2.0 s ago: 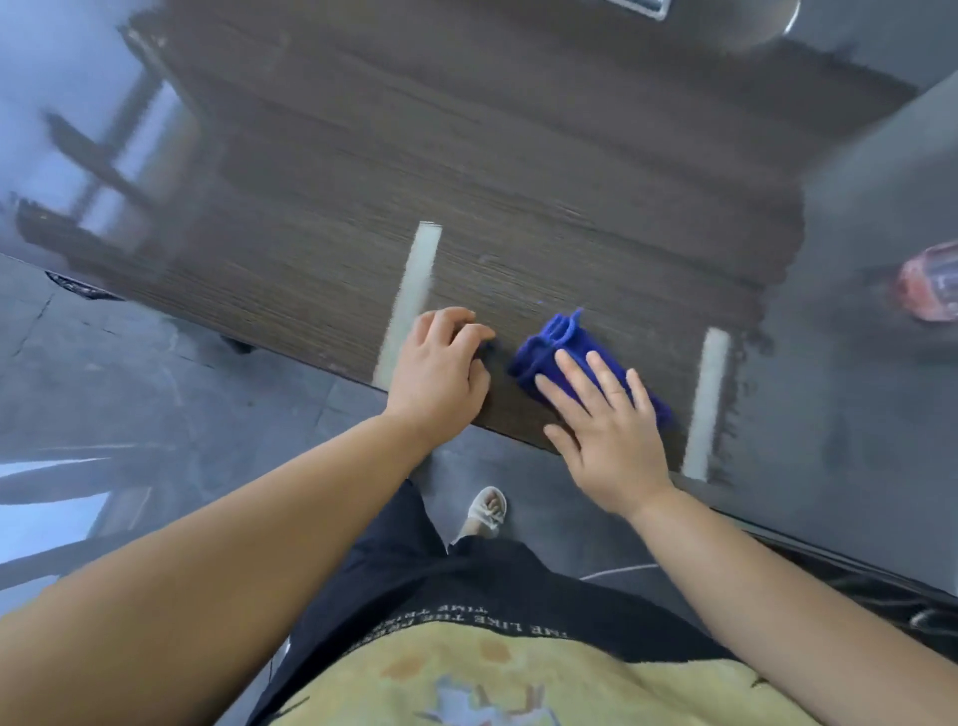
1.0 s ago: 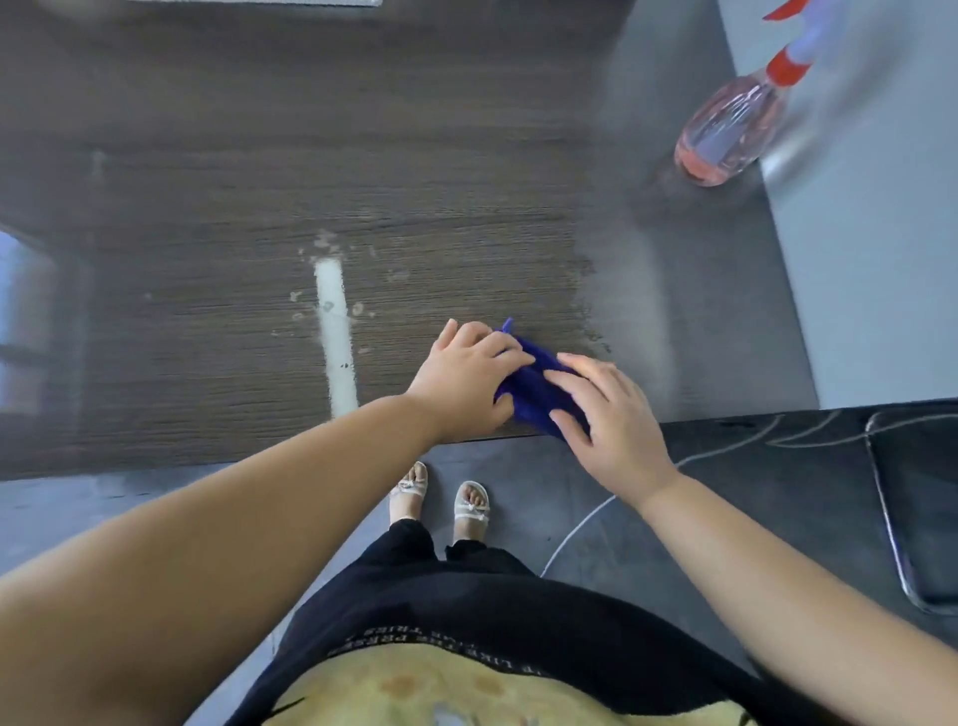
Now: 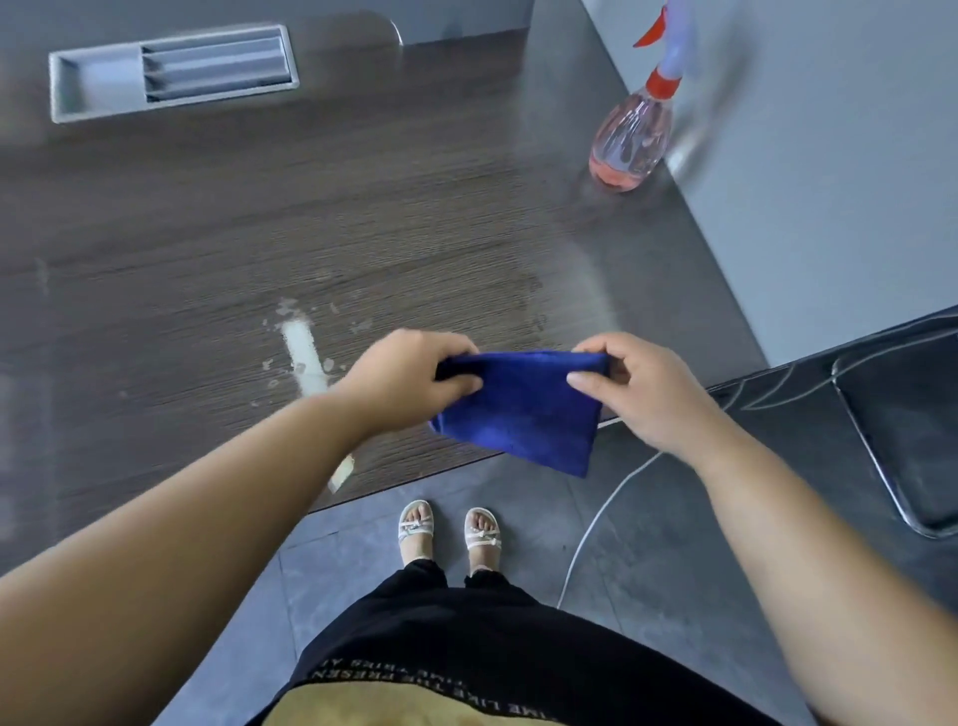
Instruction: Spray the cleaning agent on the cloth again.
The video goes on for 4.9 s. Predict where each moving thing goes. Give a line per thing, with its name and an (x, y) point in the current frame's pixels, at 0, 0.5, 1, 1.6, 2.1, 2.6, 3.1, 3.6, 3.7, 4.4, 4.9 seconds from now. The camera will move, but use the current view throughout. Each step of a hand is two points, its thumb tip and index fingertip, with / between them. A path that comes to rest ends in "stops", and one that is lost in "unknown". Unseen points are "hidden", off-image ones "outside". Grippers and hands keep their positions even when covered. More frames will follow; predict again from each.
blue cloth: (521, 404) (497, 365) (478, 353) (476, 283) (477, 256) (478, 256) (471, 254) stops
pink spray bottle with red trigger: (644, 117) (644, 117) (644, 117) (644, 117) (632, 149) (621, 178) (591, 338) (594, 344) (591, 331) (568, 306) (614, 351)
left hand: (473, 370)/(477, 364) (441, 347)/(458, 347) (464, 404)/(464, 342) (495, 326)/(480, 277) (510, 263)/(474, 248) (498, 287)/(453, 239) (493, 288)/(445, 236) (492, 286)/(446, 237) (493, 288)/(446, 239) (491, 287)/(443, 239) (498, 291)/(446, 241)
right hand: (567, 378)/(568, 369) (546, 364)/(539, 353) (519, 398)/(520, 369) (591, 205)/(640, 180) (638, 114)/(665, 110) (615, 99)/(629, 73) (509, 250)/(507, 246) (502, 273)/(505, 275) (501, 261)/(498, 250) (480, 245)/(483, 249) (523, 295)/(523, 301)

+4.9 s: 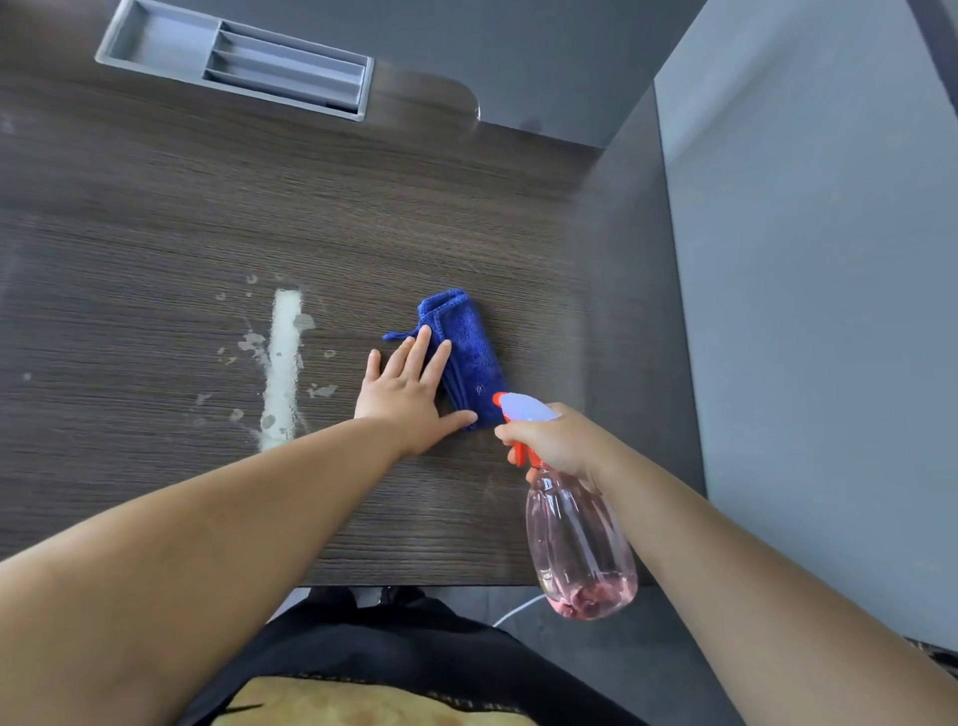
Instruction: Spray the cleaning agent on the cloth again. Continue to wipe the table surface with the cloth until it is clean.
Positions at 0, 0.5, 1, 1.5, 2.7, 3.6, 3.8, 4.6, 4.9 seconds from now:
blue cloth: (464, 356) (464, 356) (461, 356) (462, 354) (468, 359) (468, 359) (461, 362) (440, 389) (500, 379)
pink spray bottle with red trigger: (569, 512) (574, 501) (550, 447) (559, 495) (654, 356) (666, 331) stops
left hand: (475, 407)/(445, 333) (475, 413)/(445, 334) (476, 412)/(444, 335) (476, 412)/(445, 334) (476, 419)/(447, 339) (471, 413)/(450, 336) (427, 385)/(428, 338) (384, 380)/(373, 339) (363, 413)/(350, 363)
right hand: (496, 432)/(497, 427) (506, 413)/(513, 417) (479, 369)/(487, 371) (486, 419)/(489, 415) (663, 300)/(679, 278) (519, 383)/(541, 361) (477, 377)/(505, 347) (433, 438)/(419, 391) (491, 422)/(488, 386)

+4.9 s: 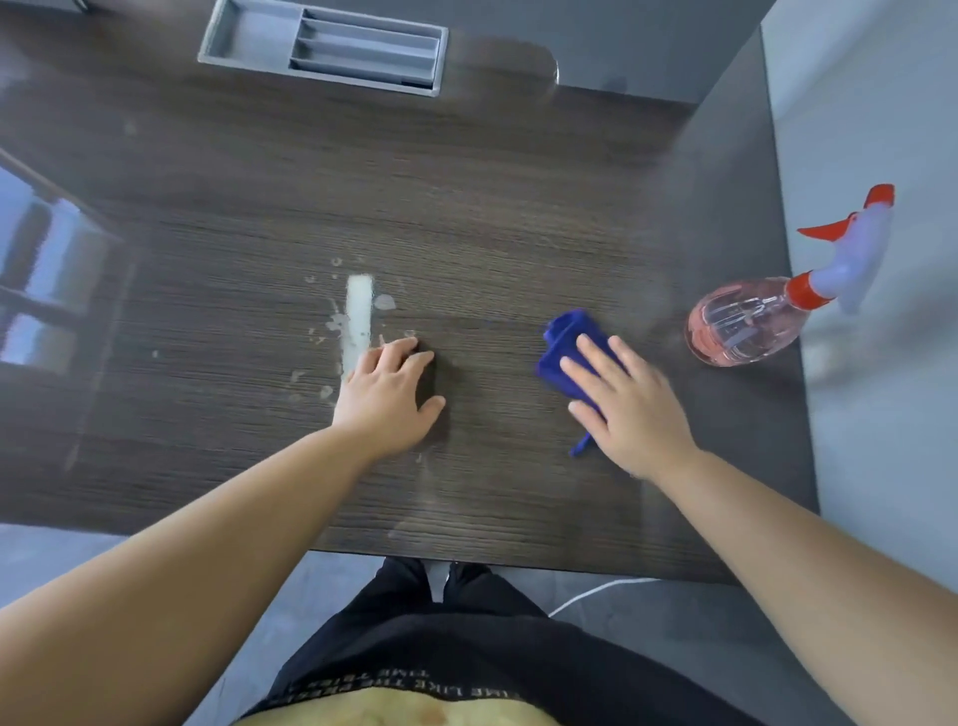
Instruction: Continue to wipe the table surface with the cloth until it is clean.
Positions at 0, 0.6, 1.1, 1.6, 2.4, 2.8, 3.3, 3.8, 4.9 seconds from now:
blue cloth: (581, 359) (572, 332) (587, 393) (564, 418) (520, 399) (459, 418) (477, 358) (519, 269) (488, 133)
left hand: (443, 392)/(429, 342) (442, 406)/(431, 342) (435, 418)/(439, 363) (427, 456)/(445, 402) (321, 444)/(306, 370) (324, 450)/(311, 371) (323, 370)/(315, 328) (356, 338)/(344, 253) (323, 294)/(282, 203)
right hand: (572, 404)/(567, 367) (544, 355)/(557, 317) (550, 406)/(575, 368) (524, 429)/(551, 392) (491, 421)/(506, 380) (447, 456)/(442, 409) (465, 394)/(461, 354) (500, 302)/(503, 270) (455, 147)/(474, 114)

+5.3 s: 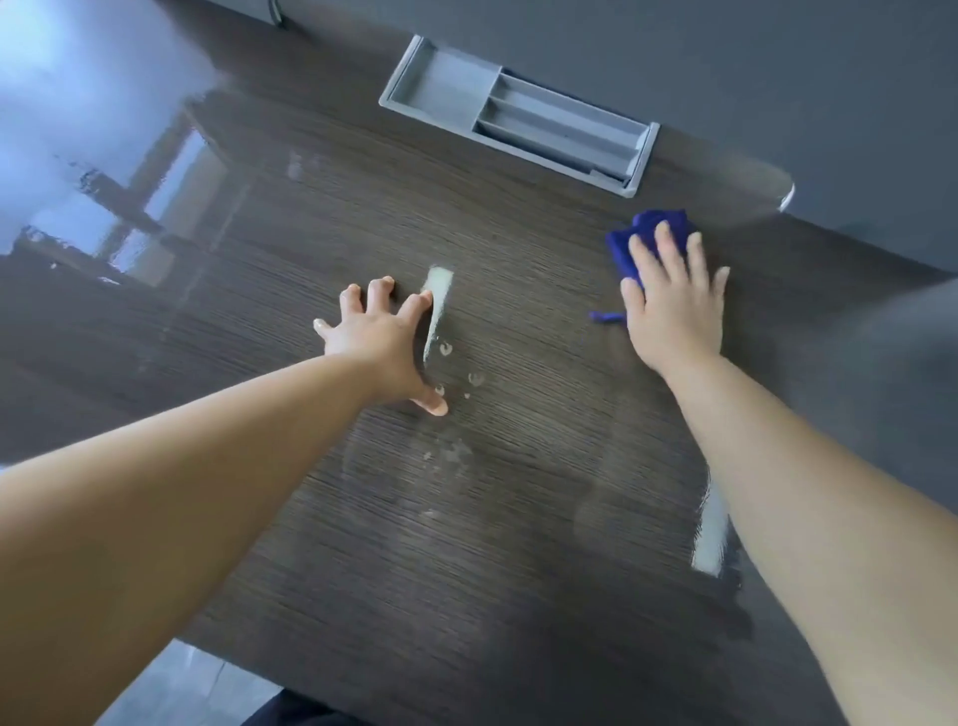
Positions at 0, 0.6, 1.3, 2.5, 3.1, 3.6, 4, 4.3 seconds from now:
blue cloth: (653, 254) (593, 238) (370, 214) (351, 215) (365, 166) (304, 115) (213, 147) (204, 92)
left hand: (448, 413)/(427, 291) (400, 351)/(378, 258) (281, 332)/(246, 222) (283, 329)/(247, 219) (160, 288)/(138, 199) (146, 291)/(129, 181) stops
right hand: (624, 280)/(633, 242) (542, 244)/(581, 213) (347, 253)/(364, 210) (346, 255)/(342, 219) (339, 189)/(360, 152) (280, 138)/(299, 103) (210, 184)/(211, 156) (178, 125)/(196, 82)

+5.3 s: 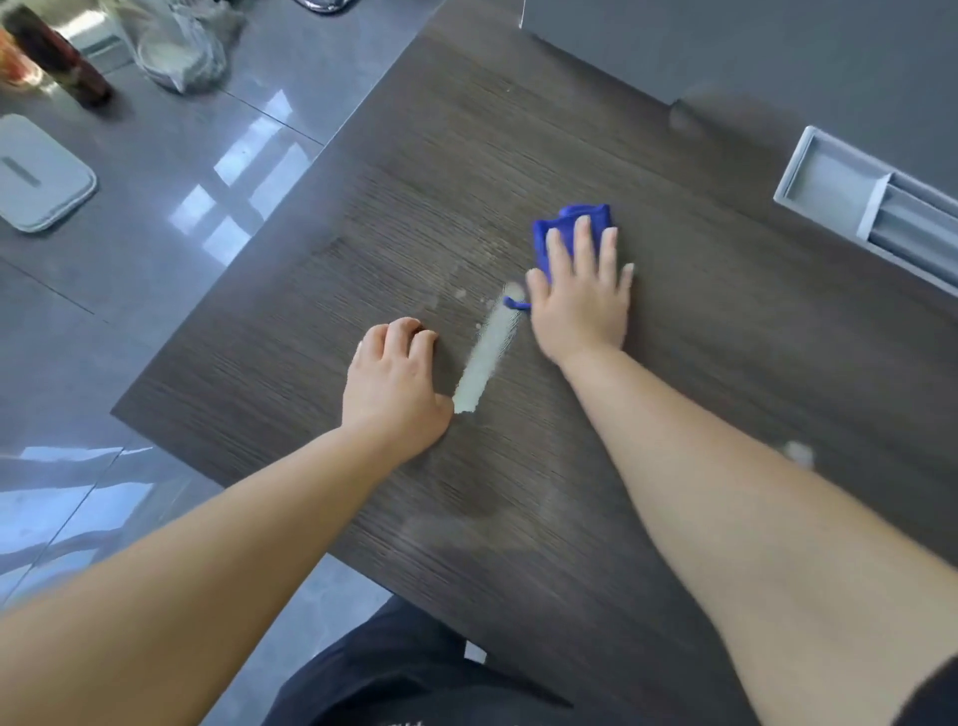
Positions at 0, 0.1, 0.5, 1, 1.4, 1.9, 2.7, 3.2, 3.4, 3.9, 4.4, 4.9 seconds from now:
blue cloth: (575, 247) (480, 303) (589, 300) (637, 362) (585, 490) (512, 539) (418, 448) (415, 424) (438, 540) (527, 583) (645, 631) (657, 599)
left hand: (439, 385)/(429, 326) (436, 391)/(416, 326) (430, 394)/(404, 328) (420, 454)/(416, 403) (390, 508)/(389, 440) (355, 508)/(376, 439) (288, 496)/(310, 429) (289, 494)/(310, 429) (308, 501)/(308, 431) (415, 554)/(438, 486) (511, 601)/(547, 544) (598, 611)/(631, 543)
right hand: (530, 273)/(550, 231) (466, 350)/(466, 303) (542, 327)/(564, 287) (603, 388)/(623, 343) (584, 533)/(560, 485) (516, 581)/(488, 531) (383, 485)/(403, 430) (377, 459)/(396, 408) (429, 586)/(417, 534) (512, 637)/(507, 577) (616, 674)/(625, 610) (639, 653)/(638, 592)

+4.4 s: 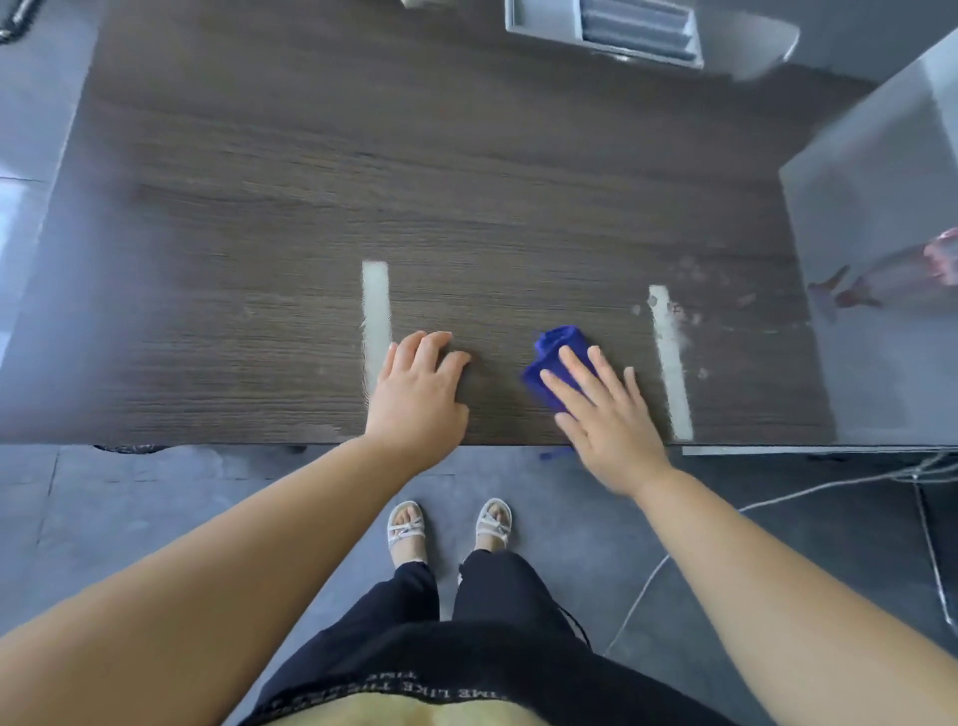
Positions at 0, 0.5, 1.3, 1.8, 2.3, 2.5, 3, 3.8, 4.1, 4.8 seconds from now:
blue cloth: (564, 371) (564, 349) (732, 269) (706, 240) (669, 193) (542, 250) (527, 226) (685, 140) (575, 165) (592, 136)
left hand: (457, 394)/(464, 344) (522, 366)/(522, 309) (579, 350)/(558, 304) (578, 353)/(562, 302) (533, 290)/(474, 203) (514, 295)/(452, 194) (512, 299)/(450, 205) (551, 264)/(495, 167) stops
right hand: (559, 410)/(547, 369) (569, 390)/(551, 356) (690, 284)/(708, 256) (668, 257)/(680, 228) (634, 209)/(648, 180) (552, 292)/(528, 260) (533, 268)/(514, 239) (660, 156)/(666, 130) (577, 202)/(557, 176) (591, 166)/(574, 148)

